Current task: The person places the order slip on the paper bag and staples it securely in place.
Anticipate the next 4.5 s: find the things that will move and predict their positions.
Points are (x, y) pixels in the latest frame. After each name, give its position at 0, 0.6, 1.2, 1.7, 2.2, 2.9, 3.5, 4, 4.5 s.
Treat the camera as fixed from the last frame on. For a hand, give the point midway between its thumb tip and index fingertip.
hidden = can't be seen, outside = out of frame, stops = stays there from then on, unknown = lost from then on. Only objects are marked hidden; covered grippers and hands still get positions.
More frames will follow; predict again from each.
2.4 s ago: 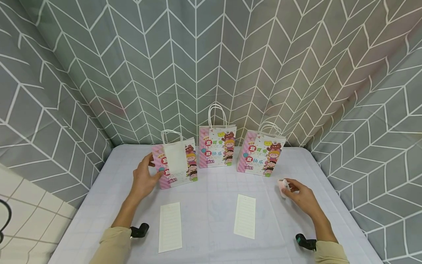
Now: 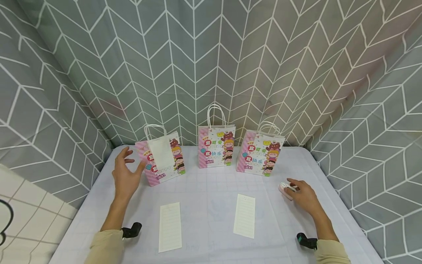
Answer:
pink cartoon paper bag: (260, 153) (260, 153) (260, 153) (258, 154) (258, 154) (257, 156) (256, 159) (254, 163) (251, 165)
white order slip: (170, 227) (170, 227) (170, 227) (170, 226) (171, 225) (172, 225) (171, 223) (174, 212) (179, 208)
left hand: (133, 155) (152, 171) (169, 205) (169, 212) (168, 213) (168, 213) (168, 209) (171, 196) (171, 195)
right hand: (286, 186) (280, 172) (274, 166) (275, 164) (273, 164) (273, 164) (272, 165) (270, 167) (267, 169)

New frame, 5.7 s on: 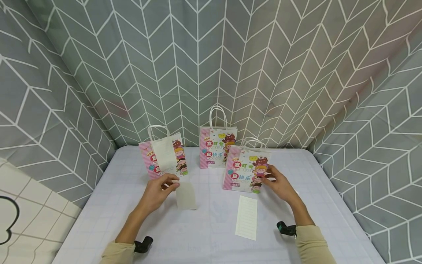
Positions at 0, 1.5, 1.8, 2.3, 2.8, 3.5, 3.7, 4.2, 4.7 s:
pink cartoon paper bag: (246, 169) (233, 173) (229, 174) (223, 177) (220, 179) stops
white order slip: (185, 196) (202, 191) (208, 189) (218, 178) (220, 176) stops
left hand: (176, 185) (194, 179) (199, 178) (209, 174) (213, 166) (212, 161) (213, 161) stops
right hand: (262, 172) (247, 175) (243, 175) (239, 177) (236, 179) (235, 180) (235, 180) (232, 164) (229, 165)

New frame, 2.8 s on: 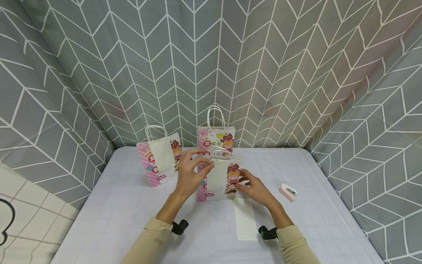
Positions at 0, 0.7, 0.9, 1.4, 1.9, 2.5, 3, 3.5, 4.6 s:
right hand: (234, 179) (233, 179) (233, 179) (230, 163) (226, 164) (226, 164) (227, 165) (245, 169) (284, 189)

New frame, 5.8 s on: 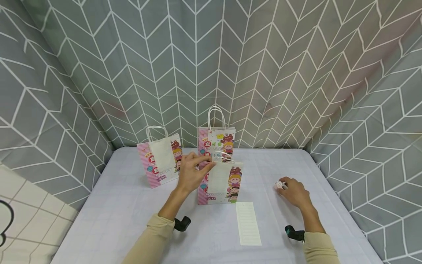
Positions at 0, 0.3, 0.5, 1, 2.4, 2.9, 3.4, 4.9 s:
small pink and white stapler: (282, 186) (274, 178) (270, 172) (253, 150) (222, 156) (222, 159) stops
right hand: (279, 187) (271, 178) (266, 171) (253, 147) (221, 157) (221, 159) stops

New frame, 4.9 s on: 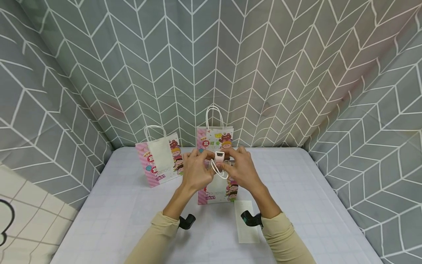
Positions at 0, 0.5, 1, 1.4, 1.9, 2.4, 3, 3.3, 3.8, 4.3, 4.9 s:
pink cartoon paper bag: (218, 183) (218, 183) (218, 183) (218, 183) (218, 183) (218, 183) (218, 181) (218, 180) (223, 177) (234, 174) (245, 173)
white order slip: (217, 181) (217, 182) (218, 182) (217, 181) (217, 181) (217, 180) (217, 177) (217, 175) (223, 171) (234, 168) (245, 168)
small pink and white stapler: (220, 158) (219, 158) (219, 159) (219, 158) (219, 158) (220, 158) (222, 156) (236, 151) (257, 152) (268, 164) (272, 185)
left hand: (215, 162) (212, 163) (210, 163) (210, 162) (213, 162) (211, 161) (202, 177) (200, 179) (206, 176) (216, 175) (227, 172)
right hand: (217, 159) (216, 160) (216, 159) (216, 158) (216, 159) (217, 159) (219, 157) (234, 150) (257, 152) (267, 165) (271, 185)

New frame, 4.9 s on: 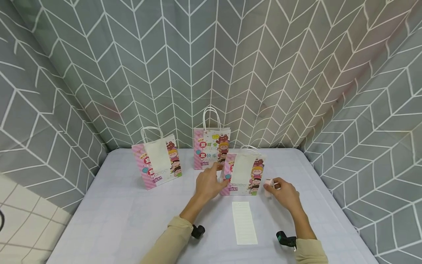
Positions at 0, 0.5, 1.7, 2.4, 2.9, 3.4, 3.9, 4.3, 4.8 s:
pink cartoon paper bag: (243, 174) (253, 171) (260, 169) stops
pink cartoon paper bag: (212, 148) (212, 148) (212, 148) (212, 148) (212, 150) (215, 152) (214, 154) (214, 157) (216, 164)
white order slip: (243, 169) (254, 165) (261, 164) stops
white order slip: (244, 223) (244, 223) (244, 223) (244, 223) (244, 223) (248, 223) (247, 229) (246, 228) (235, 216)
small pink and white stapler: (269, 186) (272, 193) (273, 195) stops
left hand: (225, 173) (236, 173) (240, 171) (198, 152) (195, 153) (196, 156) (195, 159) (196, 164) (196, 170)
right hand: (269, 186) (272, 193) (270, 195) (249, 199) (245, 210) (245, 212) (247, 215) (245, 212) (239, 201)

